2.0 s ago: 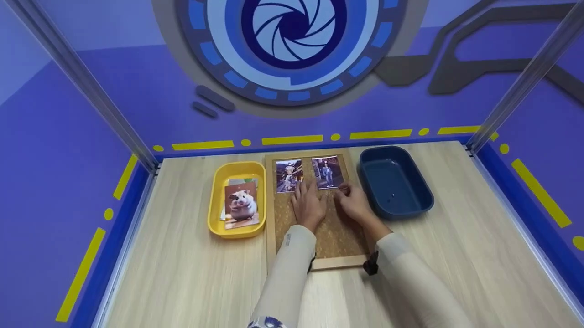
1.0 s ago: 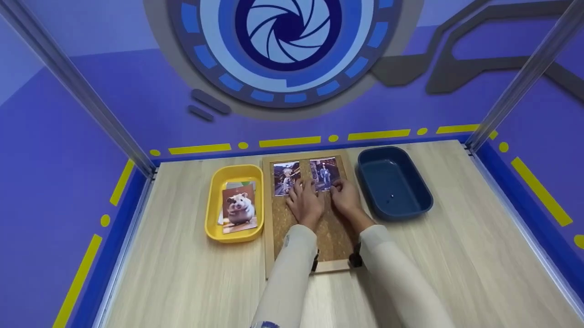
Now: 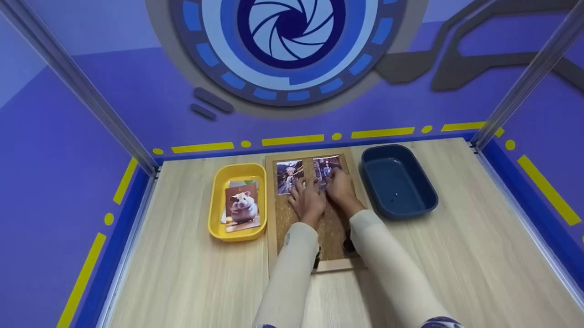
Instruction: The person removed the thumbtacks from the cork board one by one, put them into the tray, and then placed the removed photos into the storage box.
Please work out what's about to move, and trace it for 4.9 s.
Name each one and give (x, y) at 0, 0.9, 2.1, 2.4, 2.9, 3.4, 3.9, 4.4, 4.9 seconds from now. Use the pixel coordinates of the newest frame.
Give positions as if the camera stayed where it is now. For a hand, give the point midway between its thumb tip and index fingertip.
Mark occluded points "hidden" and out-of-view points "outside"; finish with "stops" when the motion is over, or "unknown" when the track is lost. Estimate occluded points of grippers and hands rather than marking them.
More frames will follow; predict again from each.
right hand: (332, 181) (330, 175) (328, 167) stops

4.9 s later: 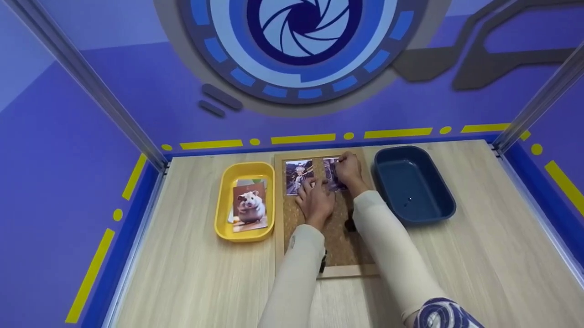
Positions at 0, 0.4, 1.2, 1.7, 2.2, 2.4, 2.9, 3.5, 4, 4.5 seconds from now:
small metal thumbtack: (338, 160) (339, 160) (338, 160) (336, 163) (334, 165) (333, 166) (332, 169) (339, 173) (350, 179) (371, 182)
right hand: (342, 166) (340, 166) (339, 166) (338, 167) (338, 169) (337, 170) (337, 174) (345, 176) (356, 183) (376, 186)

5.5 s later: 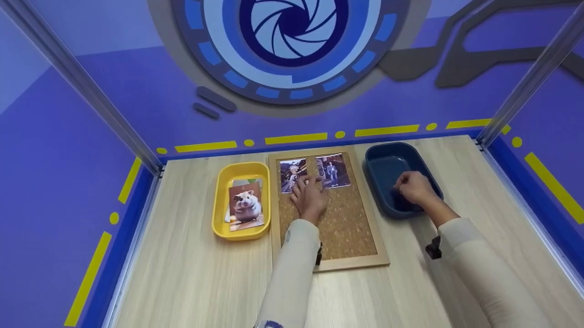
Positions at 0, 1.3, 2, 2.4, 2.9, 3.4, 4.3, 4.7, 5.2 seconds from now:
right hand: (401, 190) (403, 190) (374, 169) (352, 175) (345, 177) stops

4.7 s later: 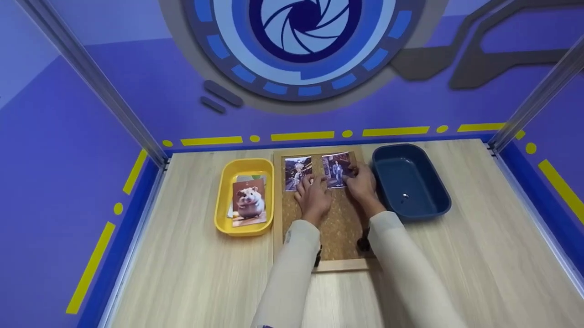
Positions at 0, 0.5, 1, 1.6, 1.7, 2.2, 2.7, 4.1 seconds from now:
left hand: (330, 187) (331, 187) (322, 193) (241, 215) (236, 216) stops

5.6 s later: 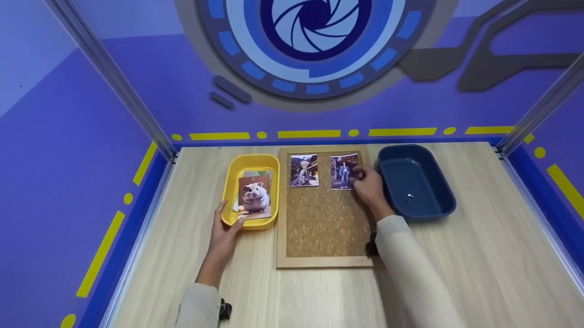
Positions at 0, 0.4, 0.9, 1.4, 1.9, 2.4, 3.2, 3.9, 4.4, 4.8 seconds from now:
photo of a person in a blue suit: (345, 171) (345, 171) (345, 171) (344, 171) (344, 172) (347, 170) (346, 179) (342, 183) (332, 186) (315, 189)
right hand: (356, 178) (355, 177) (355, 177) (356, 177) (356, 177) (357, 176) (355, 184) (354, 189) (345, 192) (328, 195)

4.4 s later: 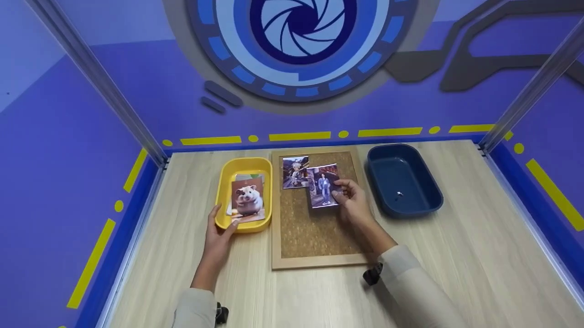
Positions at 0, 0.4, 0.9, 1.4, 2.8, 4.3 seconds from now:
photo of a person in a blue suit: (324, 186) (307, 190) (289, 192) (271, 193) (248, 198) (250, 202)
right hand: (337, 192) (321, 196) (302, 197) (283, 198) (255, 200) (290, 193)

